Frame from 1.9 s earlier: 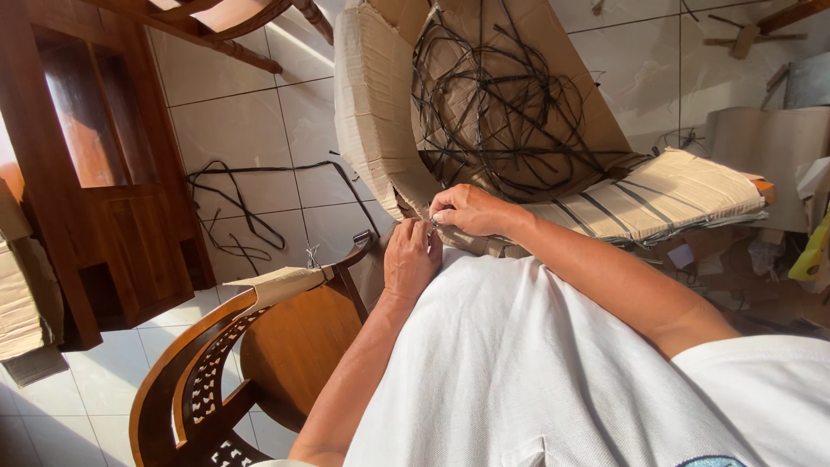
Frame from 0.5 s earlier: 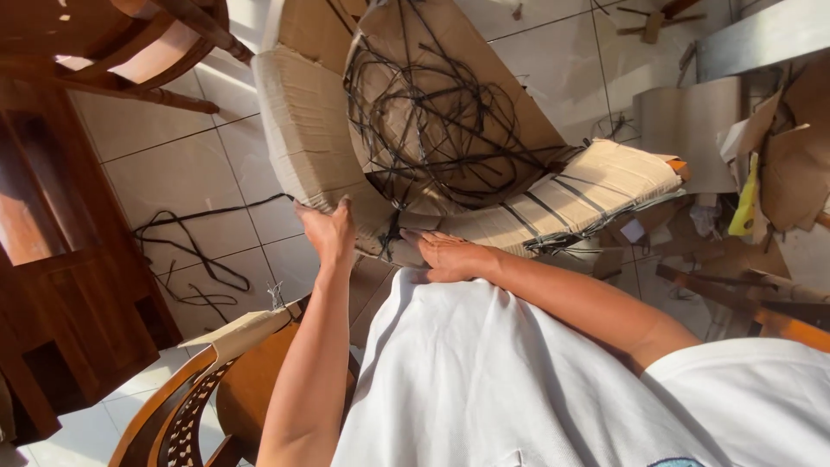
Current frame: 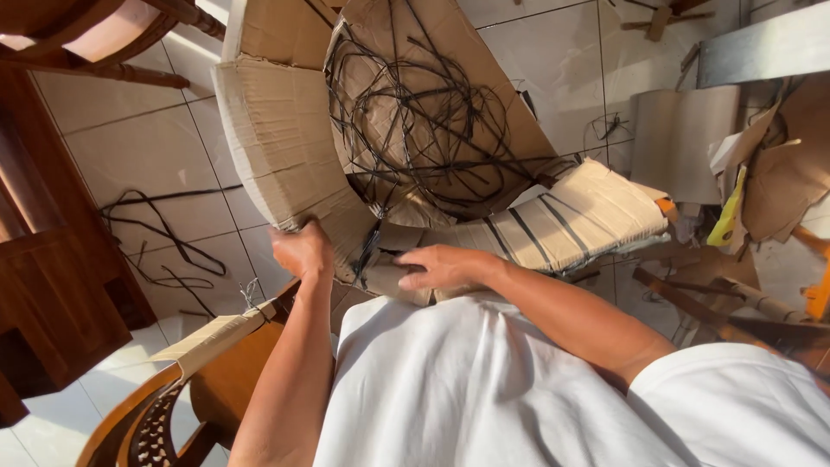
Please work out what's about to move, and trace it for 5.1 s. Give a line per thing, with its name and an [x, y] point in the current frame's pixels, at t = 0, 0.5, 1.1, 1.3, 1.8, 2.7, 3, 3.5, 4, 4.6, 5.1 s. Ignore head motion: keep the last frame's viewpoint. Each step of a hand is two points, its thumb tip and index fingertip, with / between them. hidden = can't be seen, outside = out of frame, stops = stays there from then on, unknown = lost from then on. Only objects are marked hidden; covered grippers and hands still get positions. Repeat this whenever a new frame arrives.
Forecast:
black plastic tying string: hidden hidden hidden [394, 179] [356, 261] [497, 264] [540, 262] [432, 314] [414, 325] [500, 368] [452, 266]
left hand: [308, 219]/[287, 224] [309, 213]/[285, 219] [311, 213]/[286, 220] [314, 214]/[288, 221] [315, 223]/[270, 226] [286, 307]/[292, 317] [237, 302]/[244, 308] [347, 338]/[356, 332] [291, 361]/[295, 363] [325, 367]/[330, 365] [437, 279]/[444, 274]
right hand: [407, 286]/[400, 267] [407, 189]/[400, 189] [381, 182]/[376, 164] [382, 183]/[383, 181] [396, 331]/[361, 297] [789, 342]/outside outside [472, 311]/[484, 259] [556, 284]/[541, 305] [804, 353]/[763, 364] [463, 284]/[439, 219]

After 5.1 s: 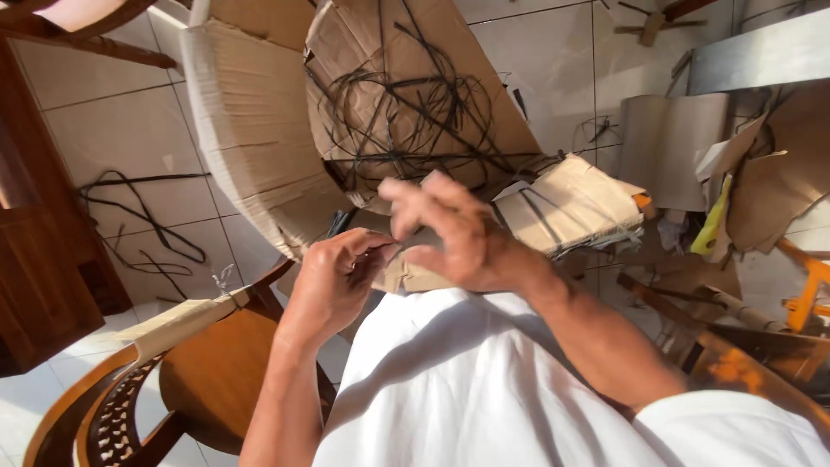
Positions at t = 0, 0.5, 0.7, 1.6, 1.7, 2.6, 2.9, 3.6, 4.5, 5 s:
black plastic tying string: [399, 243] [437, 154] [445, 165] [447, 210] [446, 209] [420, 253] [371, 286] [398, 247] [382, 297] [378, 284]
left hand: [387, 258]/[394, 253] [342, 274]/[345, 274] [362, 312]/[367, 313] [432, 349]/[439, 344] [435, 348]/[441, 343] [407, 253]/[409, 253] [358, 298]/[362, 301] [350, 318]/[377, 316] [381, 315]/[374, 286] [389, 291]/[382, 287]
right hand: [403, 257]/[385, 191] [465, 134]/[467, 140] [459, 147]/[457, 149] [447, 210]/[445, 213] [448, 206]/[447, 208] [436, 206]/[442, 207] [434, 196]/[443, 197] [446, 209]/[446, 224] [376, 302]/[400, 322] [364, 320]/[397, 333]

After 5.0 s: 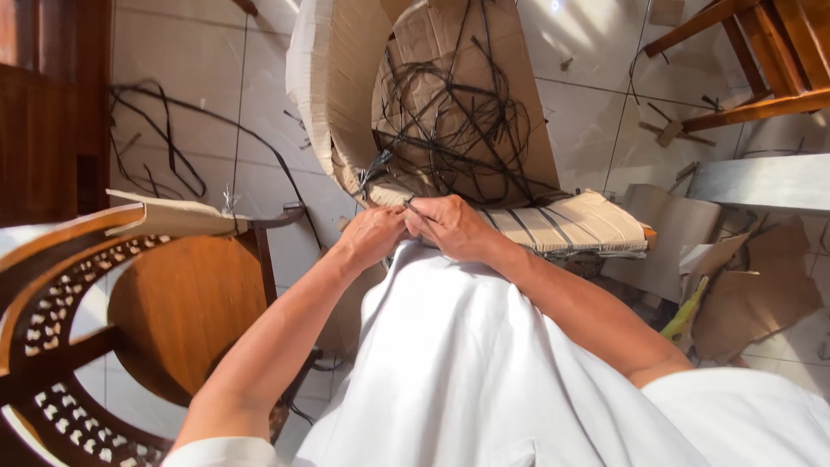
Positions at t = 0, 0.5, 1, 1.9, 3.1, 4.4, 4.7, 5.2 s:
black plastic tying string: [409, 206] [407, 202] [409, 209] [404, 208] [407, 207] [387, 211] stops
left hand: [405, 233]/[400, 227] [401, 223]/[405, 225] [412, 213]/[416, 222] [406, 201]/[415, 211] [410, 206]/[414, 210] [386, 211]/[402, 224] [371, 208]/[388, 223] [369, 208]/[362, 202]
right hand: [402, 209]/[425, 235] [425, 190]/[419, 209] [401, 188]/[409, 208] [422, 204]/[411, 204] [438, 196]/[425, 194] [404, 212]/[381, 183] [398, 226]/[385, 219] [395, 227]/[405, 232]

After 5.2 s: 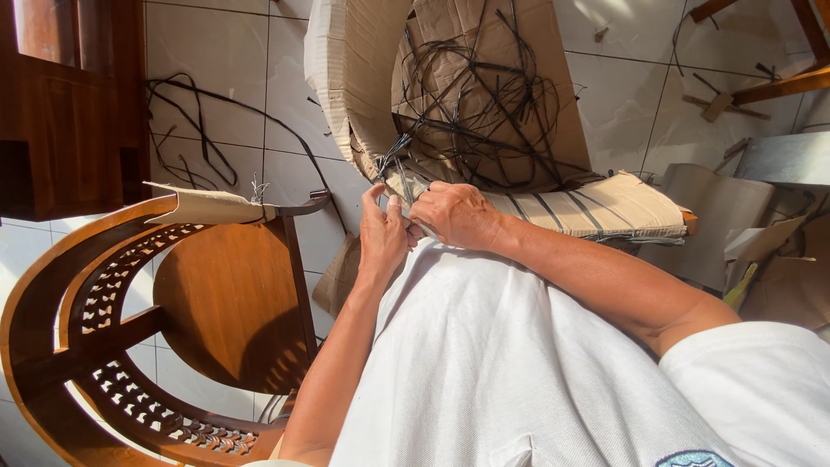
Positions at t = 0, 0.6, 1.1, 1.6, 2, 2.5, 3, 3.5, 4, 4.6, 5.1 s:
black plastic tying string: [405, 197] [430, 206] [431, 198] [433, 191] [406, 203] [397, 193] [400, 197] [400, 203] [418, 206] [421, 202] [426, 201]
left hand: [389, 197]/[383, 191] [427, 211]/[426, 213] [415, 212]/[414, 212] [387, 216]/[392, 219] [398, 202]/[400, 203] [407, 197]/[417, 211] [394, 188]/[406, 199] [389, 193]/[376, 182] [419, 219]/[415, 222] [403, 250]/[403, 253] [409, 215]/[410, 223]
right hand: [415, 217]/[425, 221] [427, 199]/[430, 204] [465, 163]/[460, 139] [476, 122]/[463, 123] [426, 171]/[394, 174] [386, 168]/[356, 129] [417, 206]/[414, 200] [421, 211]/[421, 212] [426, 211]/[426, 211] [458, 165]/[461, 174] [449, 140]/[454, 161]

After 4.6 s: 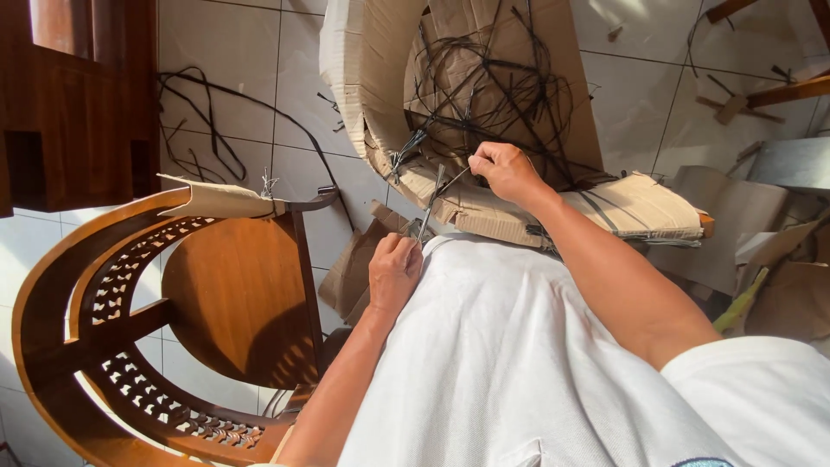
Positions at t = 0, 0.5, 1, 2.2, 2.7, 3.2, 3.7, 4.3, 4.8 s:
left hand: [414, 247]/[415, 249] [422, 211]/[422, 219] [426, 182]/[427, 185] [434, 190]/[437, 203] [426, 196]/[415, 177] [436, 214]/[417, 184] [430, 213]/[423, 192] [433, 216]/[434, 215] [435, 217]/[434, 218]
right hand: [471, 162]/[474, 171] [462, 137]/[468, 158] [488, 152]/[492, 176] [450, 197]/[450, 198] [439, 202]/[436, 194] [448, 210]/[438, 206] [446, 206]/[442, 202] [447, 213]/[442, 209] [446, 216]/[439, 212]

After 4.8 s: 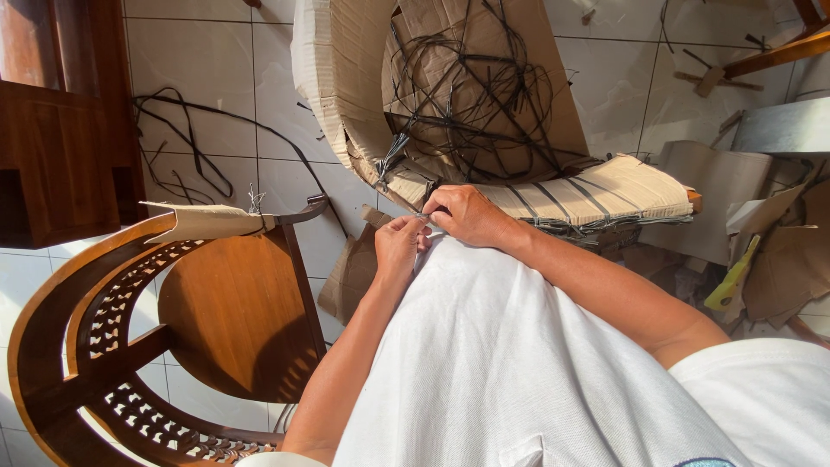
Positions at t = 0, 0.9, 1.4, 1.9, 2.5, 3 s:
left hand: [426, 220]/[425, 221] [418, 232]/[421, 229] [432, 220]/[431, 229] [423, 225]/[425, 232] [384, 234]/[394, 246] [374, 225]/[374, 229]
right hand: [437, 218]/[430, 215] [439, 179]/[438, 170] [438, 174]/[435, 173] [426, 168]/[430, 178] [510, 138]/[521, 105] [483, 235]/[492, 206]

